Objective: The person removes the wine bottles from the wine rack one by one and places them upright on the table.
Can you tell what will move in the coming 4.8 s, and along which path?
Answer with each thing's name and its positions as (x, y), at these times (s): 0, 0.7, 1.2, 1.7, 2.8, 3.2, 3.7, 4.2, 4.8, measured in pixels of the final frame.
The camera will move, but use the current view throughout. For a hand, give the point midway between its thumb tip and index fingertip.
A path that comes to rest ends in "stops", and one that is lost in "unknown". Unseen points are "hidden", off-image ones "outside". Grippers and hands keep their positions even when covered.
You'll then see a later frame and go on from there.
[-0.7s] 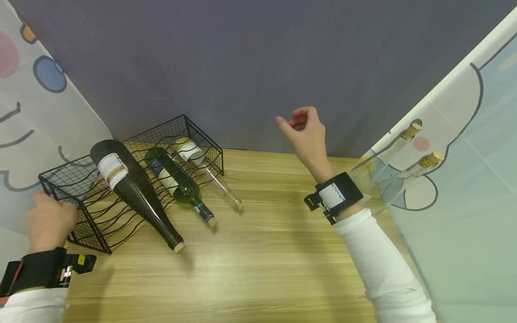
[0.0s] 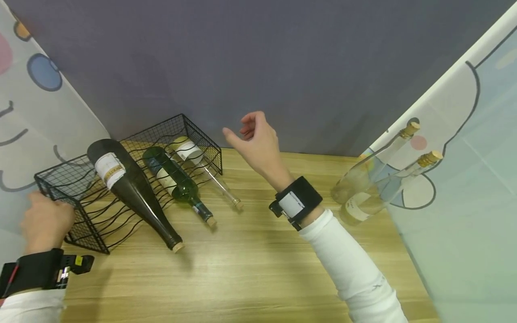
right hand: (231, 125) (189, 150) (154, 179) (137, 216) (153, 226) (153, 225) (149, 229) (155, 218) (160, 218)

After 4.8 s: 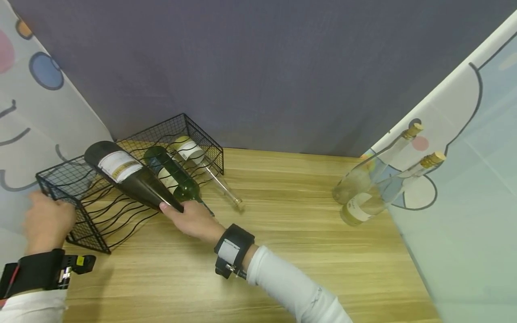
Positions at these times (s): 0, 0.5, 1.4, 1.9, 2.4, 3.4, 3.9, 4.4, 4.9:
tall dark olive wine bottle with white and gold label: (138, 179) (138, 183) (144, 181) (145, 181) (148, 186) (155, 191) (159, 195) (170, 186) (180, 179)
right hand: (163, 218) (163, 219) (174, 212) (180, 212) (185, 213) (196, 216) (202, 216) (211, 210) (219, 205)

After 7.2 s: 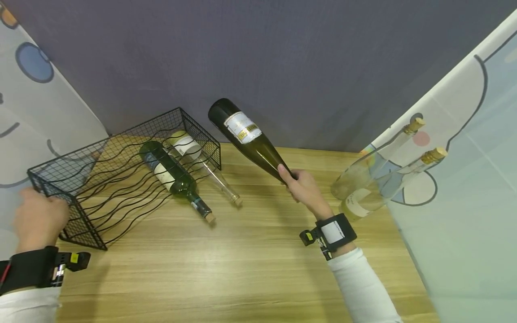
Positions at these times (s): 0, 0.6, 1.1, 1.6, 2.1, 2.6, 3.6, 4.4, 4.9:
tall dark olive wine bottle with white and gold label: (257, 144) (274, 145) (284, 156) (287, 162) (284, 169) (284, 171) (281, 171) (292, 161) (289, 163)
right hand: (281, 178) (298, 181) (306, 190) (307, 196) (303, 200) (303, 201) (303, 199) (330, 158) (322, 161)

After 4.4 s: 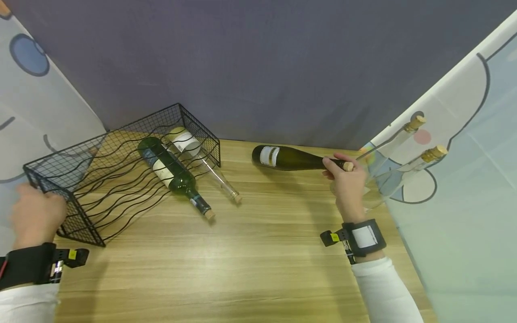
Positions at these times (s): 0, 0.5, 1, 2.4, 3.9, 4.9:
tall dark olive wine bottle with white and gold label: (292, 159) (289, 161) (288, 161) (289, 165) (292, 167) (294, 173)
right hand: (331, 156) (322, 159) (317, 163) (295, 165) (303, 138) (303, 135)

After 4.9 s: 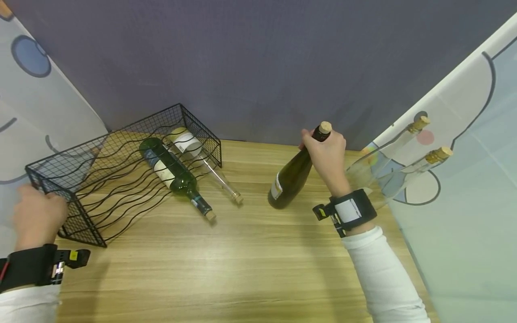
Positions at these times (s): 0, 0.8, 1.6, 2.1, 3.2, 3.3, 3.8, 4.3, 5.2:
tall dark olive wine bottle with white and gold label: (295, 174) (295, 175) (299, 177) (306, 179) (321, 187) (322, 188) (338, 194) (347, 200) (368, 212)
right hand: (305, 136) (304, 139) (311, 141) (319, 144) (341, 152) (343, 153) (362, 161) (375, 170) (402, 184)

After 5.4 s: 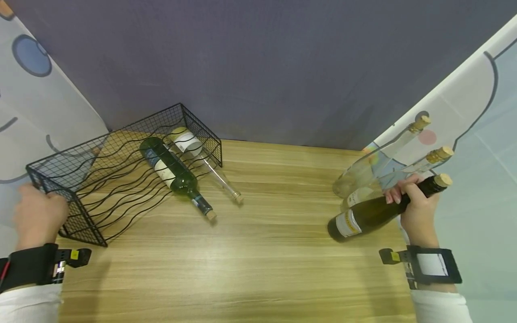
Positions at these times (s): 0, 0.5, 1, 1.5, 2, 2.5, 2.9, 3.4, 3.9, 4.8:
tall dark olive wine bottle with white and gold label: (373, 214) (382, 217) (387, 218) (393, 218) stops
right hand: (409, 186) (420, 189) (428, 190) (436, 188) (439, 187) (438, 187) (433, 188) (454, 178) (488, 154) (458, 122)

